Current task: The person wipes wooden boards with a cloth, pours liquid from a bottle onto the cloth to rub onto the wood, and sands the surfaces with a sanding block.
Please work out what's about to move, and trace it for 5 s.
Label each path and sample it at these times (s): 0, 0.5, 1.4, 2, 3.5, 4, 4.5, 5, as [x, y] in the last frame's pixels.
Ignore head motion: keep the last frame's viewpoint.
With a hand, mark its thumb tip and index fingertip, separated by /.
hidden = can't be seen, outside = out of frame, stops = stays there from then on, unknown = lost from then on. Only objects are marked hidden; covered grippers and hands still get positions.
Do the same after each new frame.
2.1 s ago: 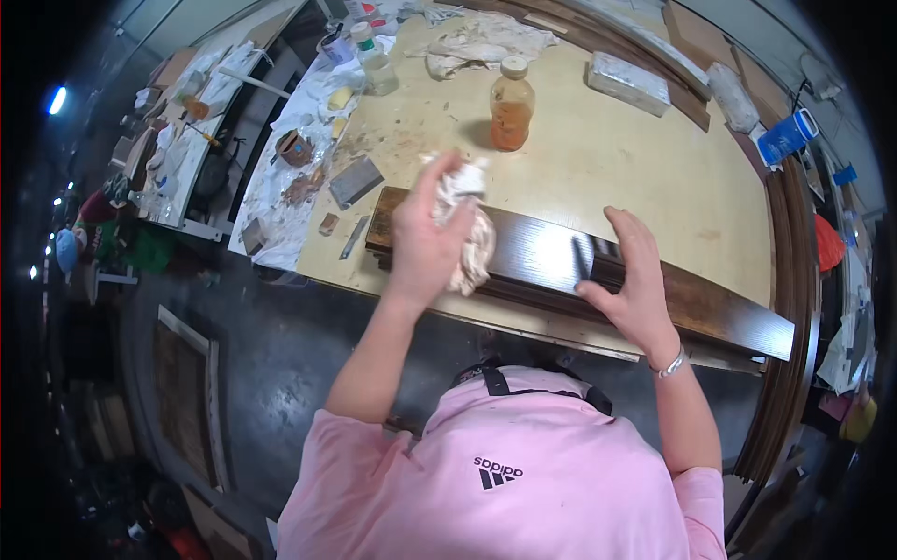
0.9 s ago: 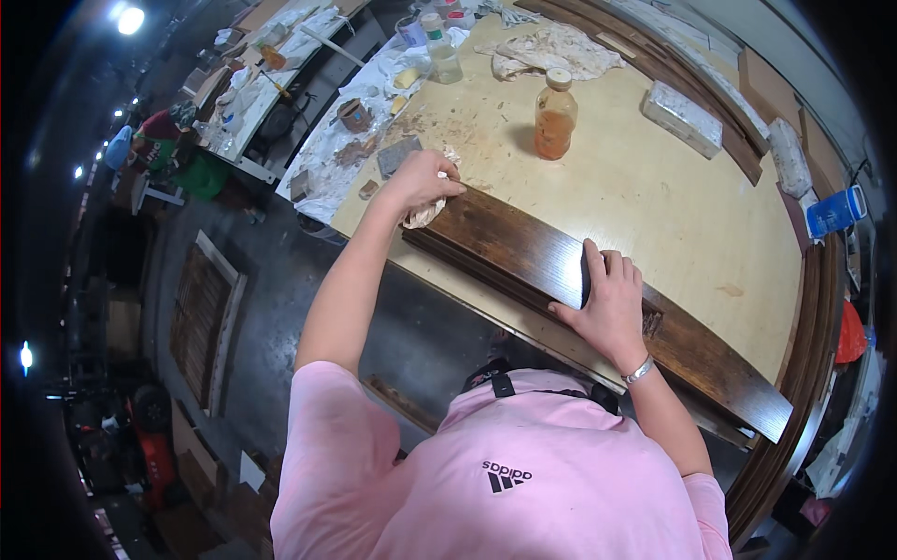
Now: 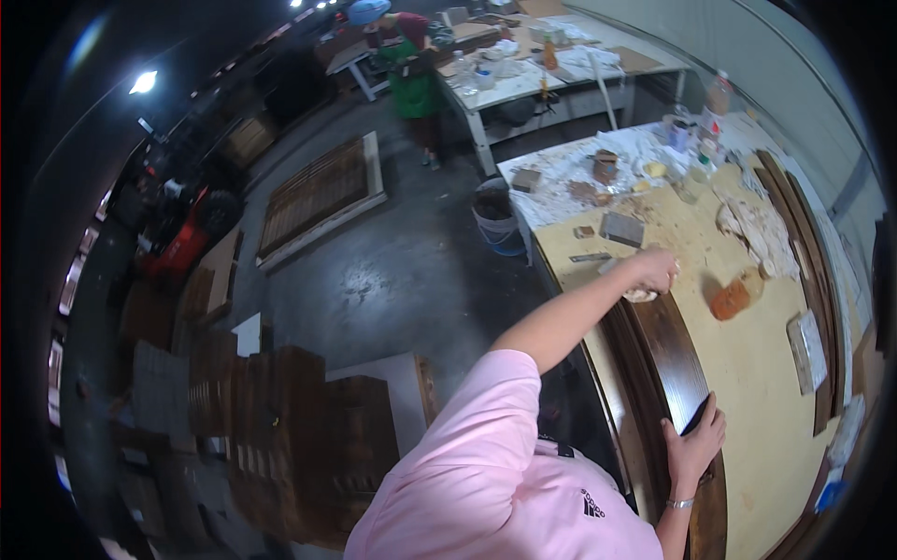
stained white wiping cloth: [648, 286] [629, 272] [625, 271] [625, 271] [664, 265] [666, 262] [663, 259] [658, 258]
left hand: [660, 290]/[666, 288] [671, 289]/[672, 289] [667, 289]/[669, 291] [667, 290]/[668, 292] [657, 279]/[658, 278] stops
right hand: [669, 427]/[716, 395] [669, 419]/[718, 393] [664, 416]/[716, 390] [665, 418]/[716, 390] [760, 509]/[729, 479] [767, 451]/[742, 433] [577, 514]/[563, 433] [600, 503]/[605, 445]

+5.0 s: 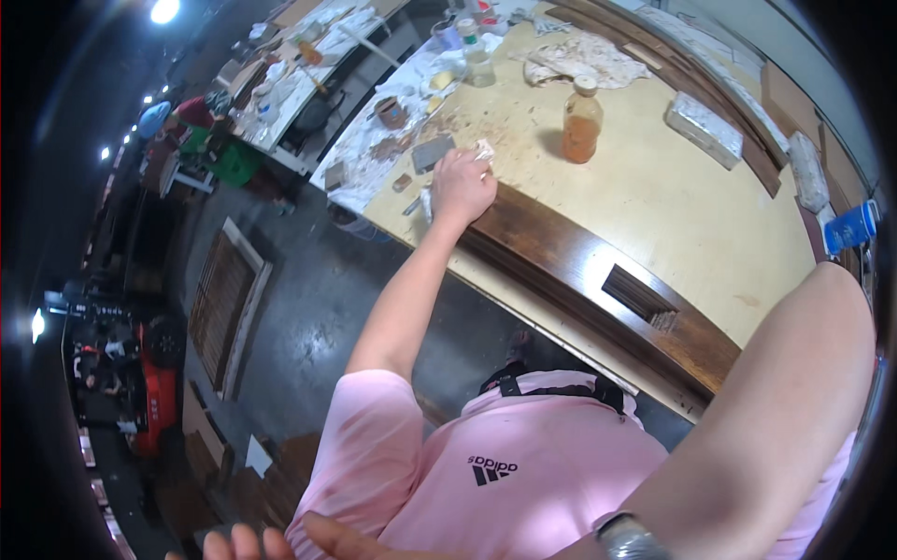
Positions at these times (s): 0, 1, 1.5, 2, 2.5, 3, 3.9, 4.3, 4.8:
stained white wiping cloth: [481, 151] [462, 187] [465, 185] [467, 184] [465, 184] [465, 185] [497, 216] [521, 234] [523, 234]
left hand: [488, 175]/[487, 171] [513, 170]/[512, 163] [517, 172]/[517, 164] [518, 168]/[518, 161] [516, 167]/[517, 161] [517, 171]/[517, 162] [560, 217]/[566, 201] [586, 235]/[589, 218] [585, 240]/[589, 219]
right hand: [449, 461]/[406, 401] [648, 275]/[662, 237] [641, 283]/[657, 256] [641, 280]/[657, 253] [639, 281]/[656, 253] [640, 281]/[656, 254] [647, 287]/[659, 254] stops

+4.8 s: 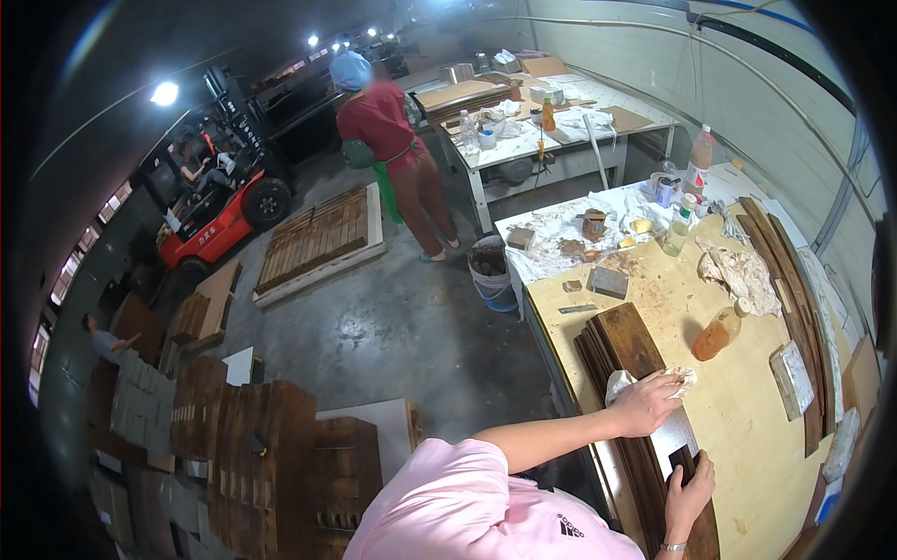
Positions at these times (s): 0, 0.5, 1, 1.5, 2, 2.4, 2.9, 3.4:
stained white wiping cloth: [628, 384] [627, 384] [635, 397] [633, 398] [635, 402] [636, 407] [652, 408] [618, 357]
left hand: [666, 414]/[679, 400] [667, 414]/[680, 400] [674, 423]/[687, 407] [676, 423]/[687, 409] [676, 431]/[690, 418] [678, 430]/[692, 417] [684, 458]/[703, 438] [665, 388]/[676, 369]

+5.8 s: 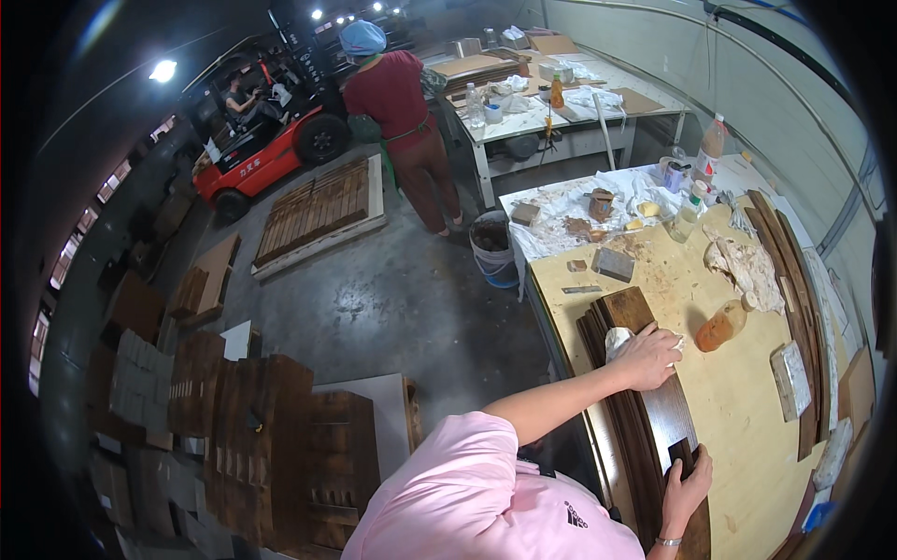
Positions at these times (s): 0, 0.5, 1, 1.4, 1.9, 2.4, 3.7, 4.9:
stained white wiping cloth: [622, 340] [621, 341] [622, 342] [638, 390] [645, 275] [616, 302] outside outside
left hand: [668, 373]/[676, 360] [669, 373]/[675, 360] [670, 373]/[675, 361] [679, 430]/[694, 413] [637, 283]/[651, 270] [625, 284]/[636, 272] [678, 391]/[672, 384] [678, 406]/[676, 402]
right hand: [681, 465]/[702, 446] [680, 465]/[703, 446] [680, 465]/[703, 446] [677, 465]/[698, 450] [674, 464]/[696, 450] [671, 463]/[695, 450] outside outside

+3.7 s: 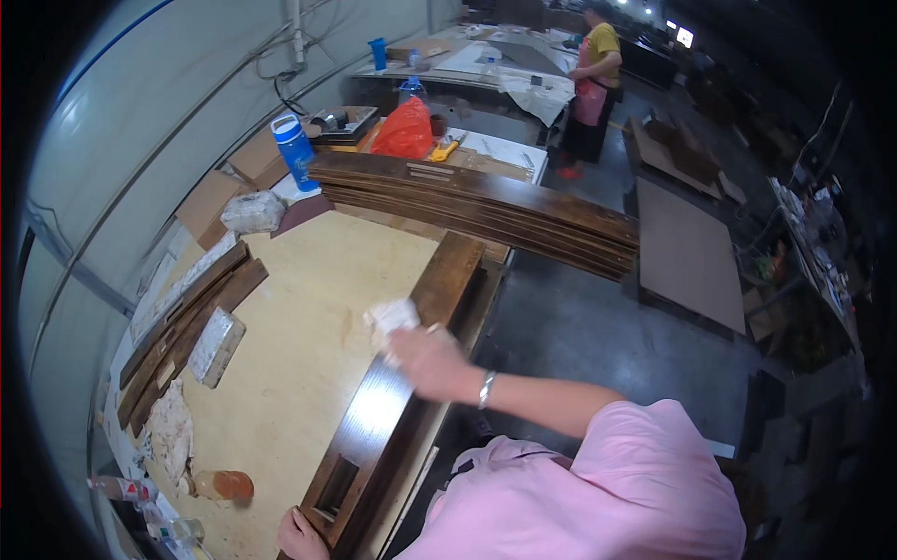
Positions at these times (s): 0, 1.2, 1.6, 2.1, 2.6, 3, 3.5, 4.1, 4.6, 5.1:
stained white wiping cloth: [395, 322] [399, 316] [381, 332] [381, 327] [372, 340] [414, 315] [424, 317] [425, 319] [468, 351] [500, 368]
thin metal scraper blade: outside outside outside outside outside [371, 394] [369, 369] [383, 376] [423, 350] [429, 282]
left hand: [293, 511]/[294, 512] [302, 512]/[300, 510] [287, 530]/[278, 525] outside outside [360, 414]/[361, 403] [366, 393]/[367, 381] [375, 396]/[381, 385] [407, 368]/[416, 356] [416, 295]/[422, 290]
right hand: [409, 366]/[389, 350] [407, 318]/[403, 314] [385, 333]/[377, 322] [387, 324]/[379, 312] [378, 343]/[371, 331] [439, 321]/[414, 316] [447, 336]/[424, 332] [447, 336]/[424, 331] [487, 356]/[470, 353] [519, 369]/[503, 365]

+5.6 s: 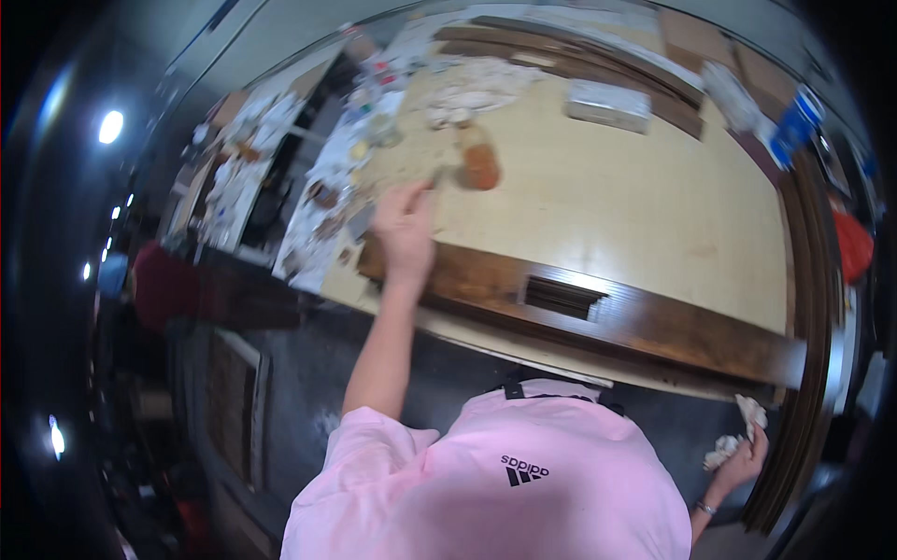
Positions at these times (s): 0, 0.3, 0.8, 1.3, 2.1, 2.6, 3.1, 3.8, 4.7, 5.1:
stained white wiping cloth: [740, 426] [773, 301] [550, 268] [477, 278] [418, 252] [491, 252] [485, 252] [464, 225] [538, 205] [513, 190]
plastic bottle of amber liquid: [476, 155] [476, 155] [476, 155] [476, 155] [484, 155] [517, 221] [582, 200] [556, 181] stops
thin metal scraper blade: [437, 178] [352, 275] [361, 278] stops
left hand: [426, 195]/[428, 183] [350, 283]/[349, 278] [550, 280]/[555, 267] [477, 302]/[470, 278] [385, 258]/[408, 239] [469, 226]/[495, 211] [477, 241]/[488, 231] [463, 198]/[469, 177] [472, 182]/[483, 187] [445, 169]/[443, 149]
right hand: [746, 444]/[755, 423] [789, 311]/[793, 286] [557, 231]/[539, 214] [516, 187]/[522, 164] [499, 182]/[491, 136] [568, 244]/[546, 198] [598, 244]/[595, 181] [523, 277]/[529, 203] [576, 194]/[585, 174] [573, 183]/[561, 145]

